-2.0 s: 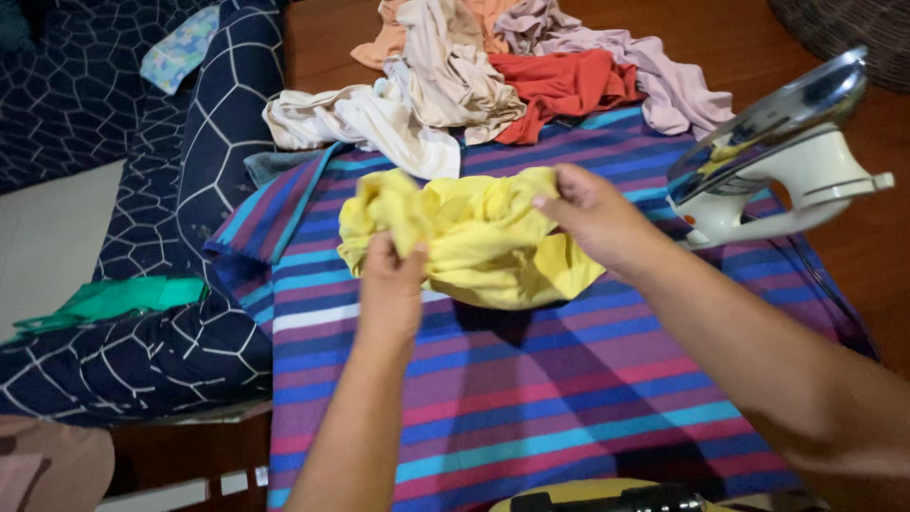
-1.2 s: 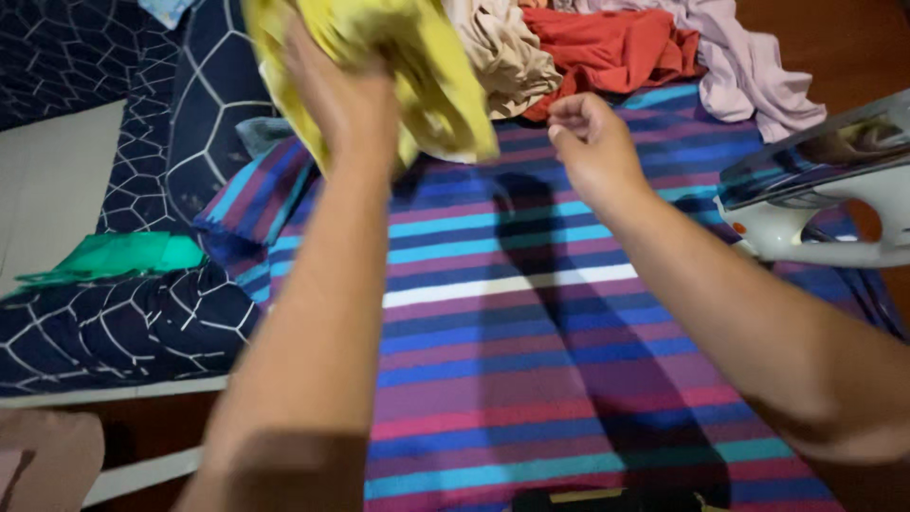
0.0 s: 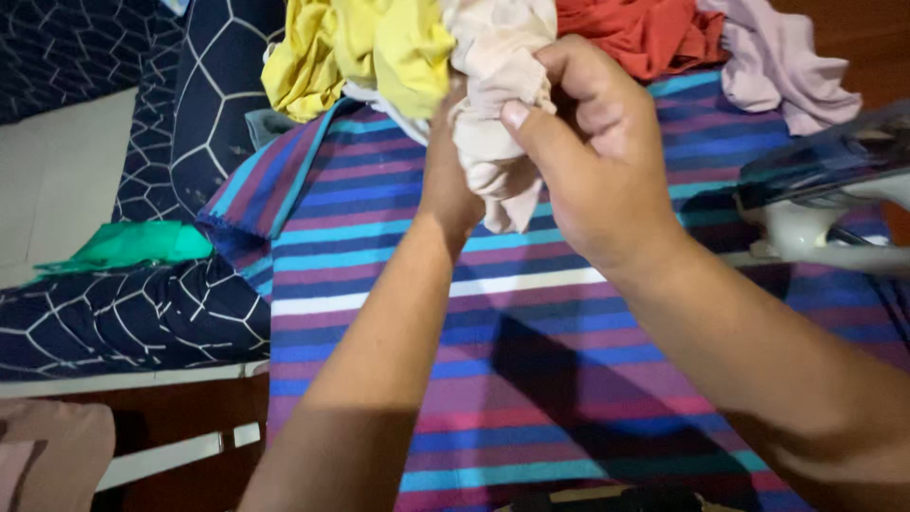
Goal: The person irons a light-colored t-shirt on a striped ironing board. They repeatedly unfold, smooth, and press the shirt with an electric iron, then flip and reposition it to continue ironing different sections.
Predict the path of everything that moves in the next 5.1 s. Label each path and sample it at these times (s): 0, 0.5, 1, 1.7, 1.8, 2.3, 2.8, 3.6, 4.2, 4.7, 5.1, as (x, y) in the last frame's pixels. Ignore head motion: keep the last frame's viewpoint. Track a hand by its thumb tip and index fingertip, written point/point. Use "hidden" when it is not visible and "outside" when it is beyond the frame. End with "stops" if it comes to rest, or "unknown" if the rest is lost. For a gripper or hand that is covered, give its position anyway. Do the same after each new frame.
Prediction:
cream t-shirt with black lettering: (500, 107) (458, 149) (497, 237) (557, 251) (543, 263) (552, 225) (598, 214) (534, 291) (520, 254) (573, 232) (555, 259)
left hand: (518, 123)/(481, 69) (396, 100)/(467, 98) (389, 156)/(413, 128) (566, 301)/(568, 259) (546, 259)/(560, 228) (418, 195)/(421, 188) (496, 222)/(467, 189) (534, 261)/(532, 182) (357, 167)/(416, 147) (525, 251)/(515, 171) (547, 242)/(546, 162)
right hand: (520, 103)/(521, 82) (572, 215)/(552, 199) (601, 227)/(593, 153) (642, 174)/(642, 152) (616, 191)/(622, 140) (716, 114)/(695, 123) outside/(850, 2) (612, 170)/(582, 156) (550, 282)/(529, 189) (522, 298)/(509, 278) (566, 217)/(552, 203)

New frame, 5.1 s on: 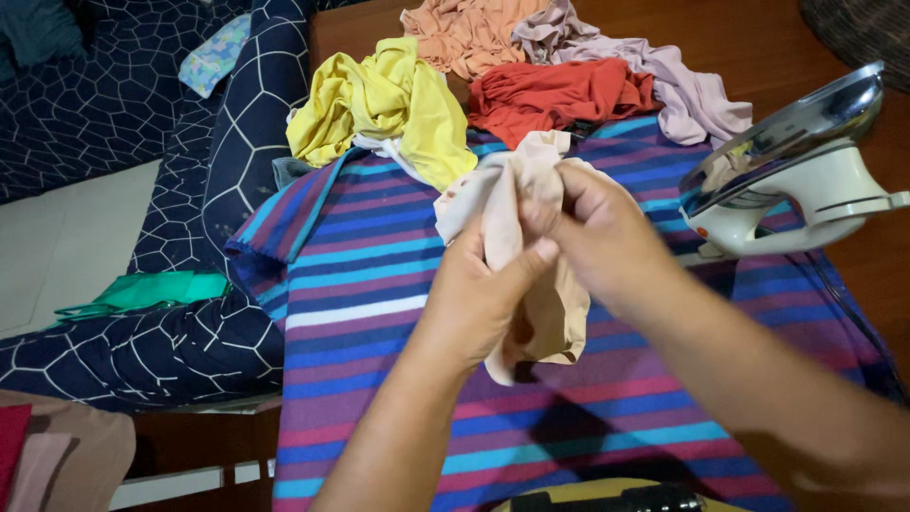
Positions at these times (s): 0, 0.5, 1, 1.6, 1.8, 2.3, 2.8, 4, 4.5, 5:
cream t-shirt with black lettering: (523, 249) (513, 261) (534, 241) (547, 236) (528, 228) (565, 228) (532, 270) (570, 268) (560, 246) (542, 262)
left hand: (514, 232)/(509, 174) (469, 216)/(479, 202) (489, 225)/(491, 208) (492, 272)/(488, 211) (481, 200)/(500, 178) (465, 219)/(495, 217) (483, 216)/(507, 201) (605, 264)/(590, 261) (483, 260)/(495, 242) (445, 243)/(462, 230)
right hand: (529, 217)/(517, 207) (589, 211)/(559, 186) (573, 188)/(549, 165) (580, 188)/(553, 179) (574, 237)/(559, 230) (628, 98)/(572, 93) (551, 229)/(526, 202) (533, 239)/(491, 235) (633, 50)/(593, 64) (645, 95)/(672, 34)

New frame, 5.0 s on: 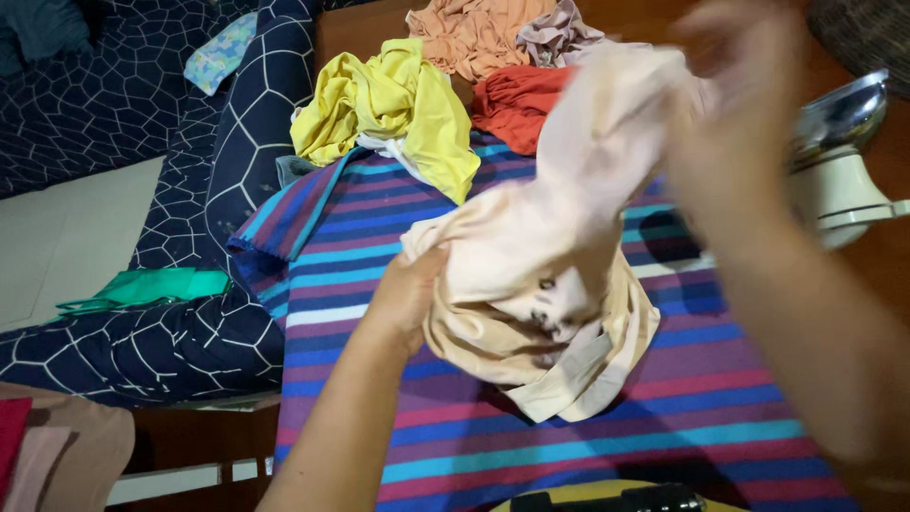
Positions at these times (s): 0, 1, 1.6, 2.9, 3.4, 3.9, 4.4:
cream t-shirt with black lettering: (547, 263) (530, 296) (572, 263) (462, 213) (505, 323) (515, 332) (488, 355)
left hand: (451, 242)/(468, 230) (482, 218)/(513, 201) (491, 242)/(516, 231) (289, 172)/(308, 139) (449, 409)/(457, 423) (427, 335)/(409, 309) (433, 322)/(396, 280)
right hand: (655, 98)/(683, 38) (532, 255)/(525, 229) (607, 88)/(608, 73) (589, 75)/(556, 74) (659, 295)/(670, 293) (648, 292)/(647, 280) (621, 319)/(610, 296)

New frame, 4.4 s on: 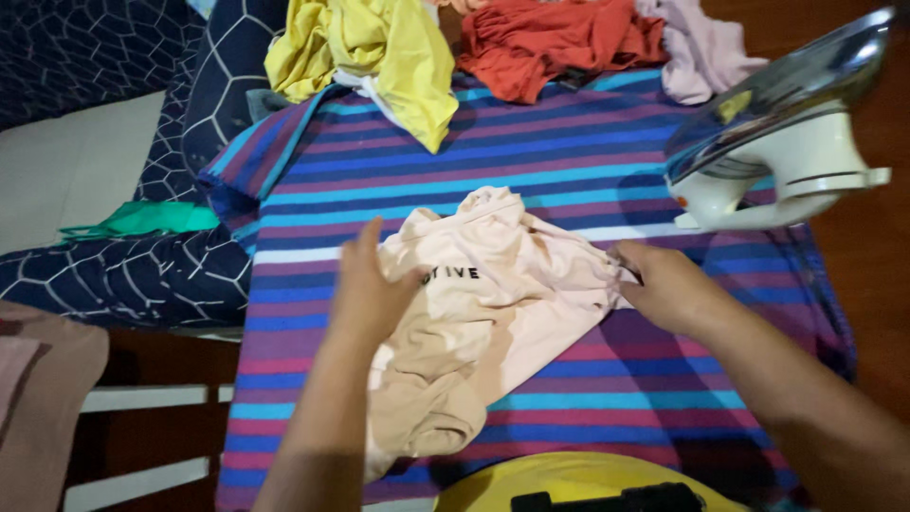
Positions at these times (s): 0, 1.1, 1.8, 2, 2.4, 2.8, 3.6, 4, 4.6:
cream t-shirt with black lettering: (476, 313) (456, 310) (474, 278) (464, 289) (466, 289) (470, 288) (454, 288) stops
left hand: (419, 277)/(383, 233) (471, 246)/(440, 237) (376, 202)/(412, 201) (382, 211)/(444, 213) (384, 193)/(407, 193) (375, 201)/(405, 200) (397, 189)/(375, 173) (396, 195)/(383, 183) (394, 191)/(388, 196)
right hand: (616, 283)/(607, 258) (565, 266)/(587, 242) (737, 133)/(722, 139) (690, 173)/(669, 169) (727, 168)/(721, 171) (728, 180)/(728, 188) (598, 155)/(607, 167) (597, 213)/(600, 210) (574, 192)/(587, 173)

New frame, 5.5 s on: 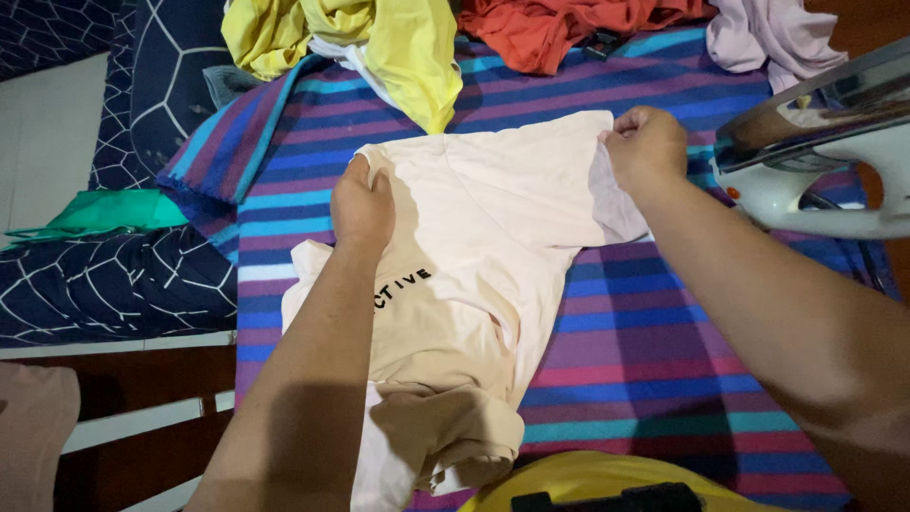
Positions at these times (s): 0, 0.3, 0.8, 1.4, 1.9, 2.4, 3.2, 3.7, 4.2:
left hand: (382, 170)/(374, 175) (382, 168)/(374, 169) (364, 151)/(357, 160) (363, 167)/(352, 158) (377, 159)/(358, 146) (379, 158)/(364, 135) (471, 179)/(460, 134) (376, 112)/(342, 105) (491, 176)/(494, 154)
right hand: (602, 137)/(616, 135) (620, 127)/(627, 130) (590, 55)/(592, 54) (598, 167)/(624, 170) (607, 165)/(639, 166) (600, 104)/(616, 79) (528, 177)/(528, 129) (551, 155)/(559, 105) (525, 178)/(525, 139)

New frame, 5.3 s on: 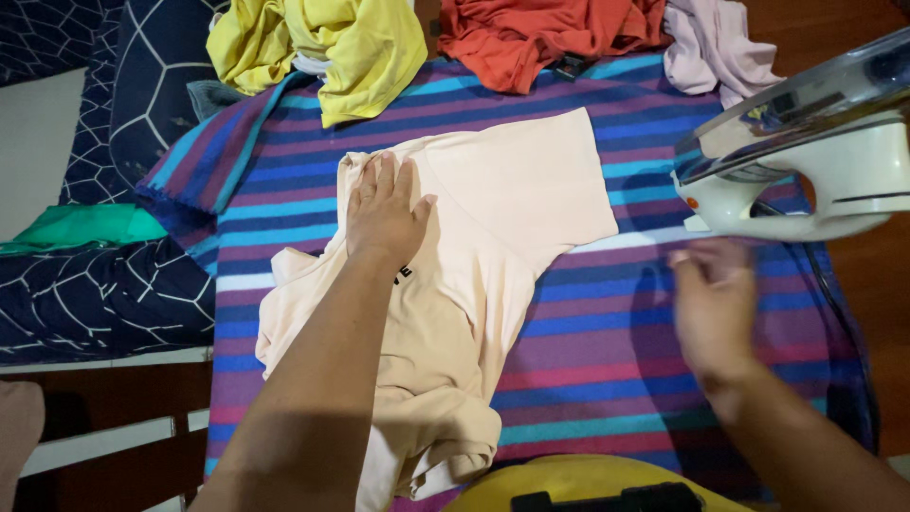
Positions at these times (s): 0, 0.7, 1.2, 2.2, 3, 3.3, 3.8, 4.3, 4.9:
cream t-shirt with black lettering: (441, 284) (441, 284) (441, 284) (422, 290) (429, 299) (427, 293) stops
white and chrome electric iron: (799, 149) (716, 108) (558, 217) (580, 130) (458, 152) (424, 149) (529, 137) (581, 171) (483, 139)
left hand: (431, 198)/(407, 158) (432, 198)/(408, 160) (432, 200)/(408, 160) (357, 144)/(348, 149) (346, 172)/(339, 167) (331, 163)/(334, 161) (362, 179)/(334, 161) (346, 163)/(341, 171) (343, 165)/(342, 172)
right hand: (676, 252)/(695, 233) (703, 125)/(713, 109) (573, 192)/(581, 134) (588, 129)/(572, 82) (457, 149)/(438, 109) (402, 135)/(406, 91) (526, 108)/(542, 65) (599, 154)/(596, 109) (475, 115)/(497, 90)

